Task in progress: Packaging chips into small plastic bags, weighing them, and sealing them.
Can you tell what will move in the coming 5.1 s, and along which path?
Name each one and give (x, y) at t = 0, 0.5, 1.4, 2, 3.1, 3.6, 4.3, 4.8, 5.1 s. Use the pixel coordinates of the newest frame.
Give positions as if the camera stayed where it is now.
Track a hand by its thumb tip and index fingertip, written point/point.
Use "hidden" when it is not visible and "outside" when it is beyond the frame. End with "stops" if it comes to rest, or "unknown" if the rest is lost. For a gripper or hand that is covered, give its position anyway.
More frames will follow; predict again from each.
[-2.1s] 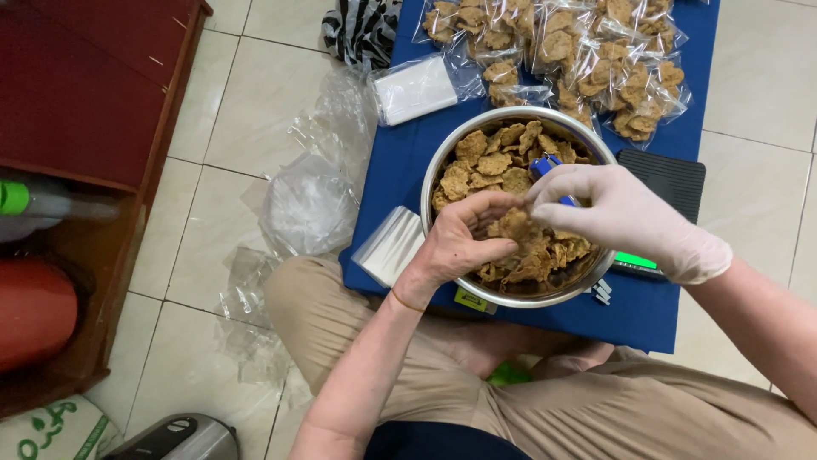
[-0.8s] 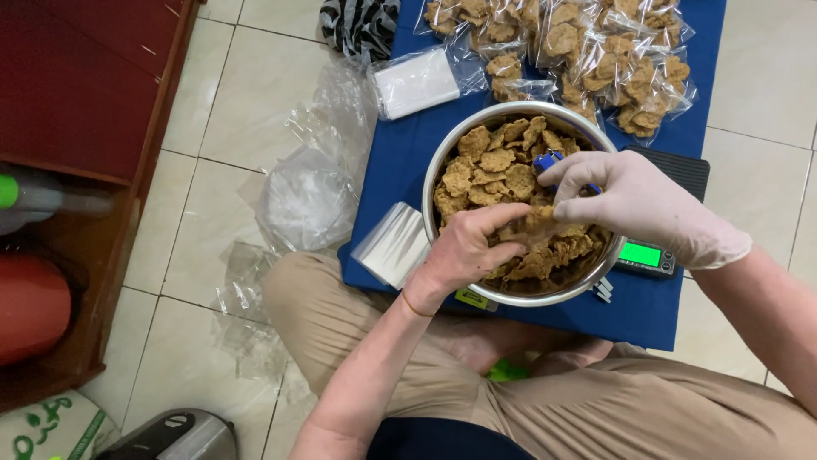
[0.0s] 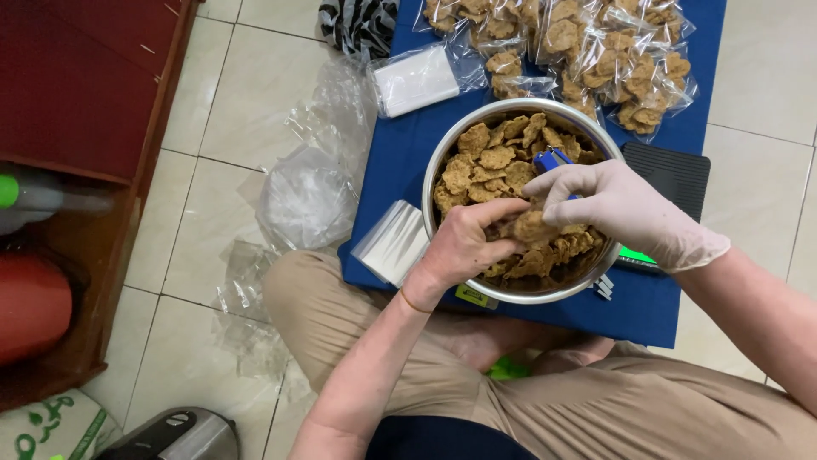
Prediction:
small clear bag filled with chips: (529, 227) (526, 226) (524, 221) (522, 220) (522, 208) (529, 220) (541, 238) (557, 249) (560, 242)
left hand: (517, 247)/(529, 207) (527, 247)/(537, 211) (533, 240)/(534, 215) (531, 230)/(529, 205) (511, 199)/(509, 163) (514, 185)/(519, 182) (521, 209)/(518, 207) (558, 228)/(542, 213) (559, 216)/(551, 208)
right hand: (551, 219)/(553, 224) (537, 208)/(544, 224) (540, 212)/(538, 224) (537, 210)/(541, 207) (536, 193)/(531, 179) (552, 204)/(548, 186) (563, 216)/(556, 199) (570, 227)/(567, 215) (577, 220)/(573, 205)

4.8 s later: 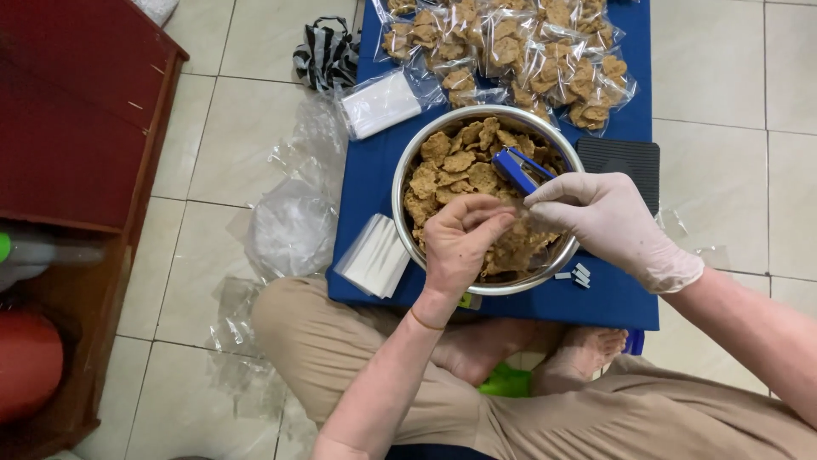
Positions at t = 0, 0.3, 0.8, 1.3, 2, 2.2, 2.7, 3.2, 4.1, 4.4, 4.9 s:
small clear bag filled with chips: (518, 235) (519, 227) (498, 215) (502, 207) (493, 215) (493, 216) (498, 214) stops
left hand: (514, 214)/(499, 203) (513, 202)/(505, 196) (496, 188)/(490, 184) (489, 177)/(495, 174) (477, 189)/(479, 180) (476, 192)/(480, 183) (481, 195)/(479, 190) (482, 199)/(478, 178) (478, 191)/(485, 186) (472, 198)/(485, 195) (466, 199)/(478, 194)
right hand: (527, 213)/(524, 203) (532, 205)/(527, 193) (517, 188)/(499, 169) (512, 182)/(510, 169) (507, 194)/(503, 178) (507, 194)/(504, 182) (512, 189)/(506, 186) (508, 199)/(495, 187) (507, 188)/(505, 179) (519, 189)/(510, 189) (510, 187)/(507, 168)

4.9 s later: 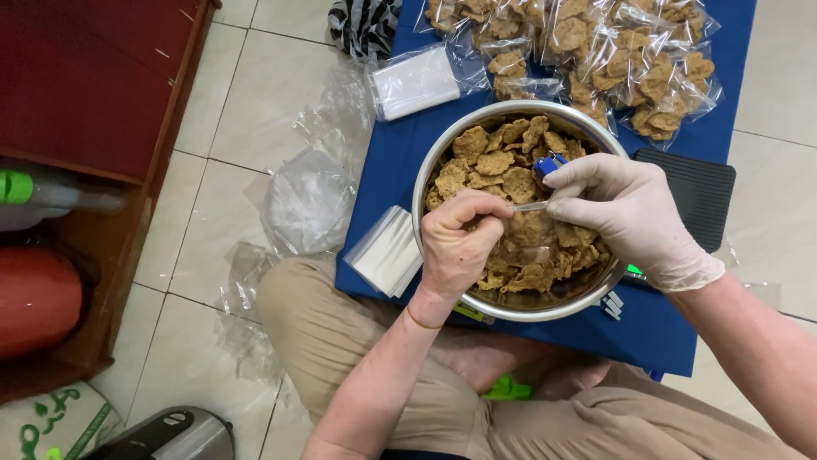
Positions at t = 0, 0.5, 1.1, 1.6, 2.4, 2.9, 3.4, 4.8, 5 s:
blue stapler: (550, 169) (550, 169) (550, 169) (550, 169) (550, 169) (580, 170) (572, 172) (585, 167) (588, 166)
left hand: (496, 215)/(511, 213) (520, 218)/(521, 216) (530, 215)/(535, 206) (543, 201)/(546, 195) (513, 195)/(516, 196) (516, 200)/(522, 203) (523, 214)/(533, 217) (525, 205)/(541, 195) (528, 206)/(536, 190)
right hand: (549, 207)/(549, 184) (559, 205)/(558, 185) (554, 210)/(547, 193) (561, 196)/(558, 178) (594, 169)/(584, 142) (564, 196)/(568, 168) (551, 192)/(548, 170) (548, 194)/(566, 164) (550, 194)/(570, 162)

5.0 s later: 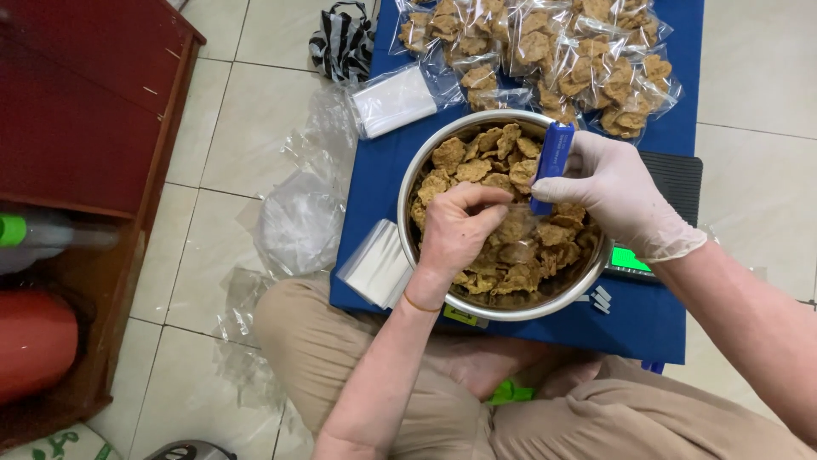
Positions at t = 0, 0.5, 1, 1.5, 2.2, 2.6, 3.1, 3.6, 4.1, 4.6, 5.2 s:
small clear bag filled with chips: (514, 229) (510, 223) (513, 227) (517, 229) (523, 229) (516, 225) (513, 229) (515, 227) (516, 222) (570, 133) (492, 70)
blue stapler: (551, 166) (549, 159) (526, 167) (520, 167) (529, 166) (543, 147) (533, 175) (534, 185) stops
left hand: (504, 209)/(510, 193) (495, 200)/(489, 192) (501, 207)/(497, 199) (501, 207)/(497, 194) (500, 207)/(500, 195) (487, 208)/(504, 193) (500, 207)/(500, 209) (509, 205)/(508, 199) (512, 203)/(511, 194) (502, 195)/(496, 172) (511, 202)/(508, 182)
right hand: (522, 196)/(539, 164) (529, 181)/(537, 157) (515, 192)/(522, 173) (498, 191)/(515, 170) (508, 191)/(524, 165) (527, 168)/(532, 142) (523, 208)/(545, 154) (527, 204)/(522, 197) (517, 223)/(513, 197) (582, 133)/(570, 114) (518, 39)/(514, 37)

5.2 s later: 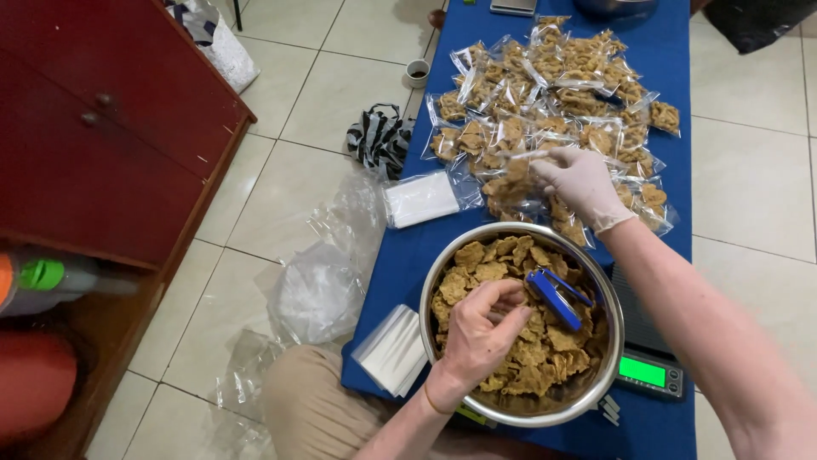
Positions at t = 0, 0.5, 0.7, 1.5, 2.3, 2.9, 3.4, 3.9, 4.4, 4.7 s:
small clear plastic bag: hidden hidden hidden hidden (388, 340) (499, 333) (491, 357) (507, 349) (524, 319) (519, 343)
left hand: (527, 308)/(524, 289) (523, 307)/(521, 288) (505, 295)/(505, 289) (394, 341)/(373, 317) (370, 335)/(376, 340) (495, 356)/(472, 304) (473, 356)/(463, 362) (487, 352)/(482, 364) (524, 352)/(524, 350) (518, 355)/(515, 371)
right hand: (535, 165)/(531, 162) (544, 205)/(536, 183) (540, 282)/(526, 256) (516, 436)/(494, 357) (517, 445)/(502, 367) (525, 328)/(510, 321) (525, 355)/(512, 351) (541, 324)/(536, 290) (532, 351)/(523, 345) (534, 347)/(521, 341)

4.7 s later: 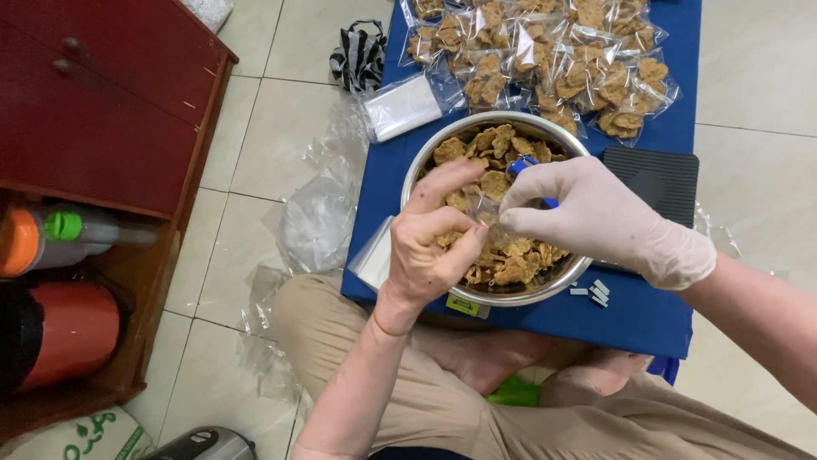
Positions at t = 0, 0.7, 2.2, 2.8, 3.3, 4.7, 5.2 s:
small clear plastic bag: (486, 215) (434, 210) (469, 199) (475, 191) (467, 188) (489, 198) (483, 202)
golden-brown chips: hidden hidden (482, 174) (478, 170) (473, 181) (492, 198) (487, 199)
left hand: (483, 221)/(481, 238) (414, 205)/(418, 223) (475, 194)/(477, 208) (478, 182)/(482, 196) (502, 212)/(470, 152) (488, 224)/(473, 222) (488, 221)/(482, 211)
right hand: (503, 219)/(492, 217) (472, 214)/(480, 206) (501, 175)/(486, 163) (488, 189)/(469, 170) (495, 182)/(486, 174) (522, 178)/(513, 180) (492, 185)/(481, 178)

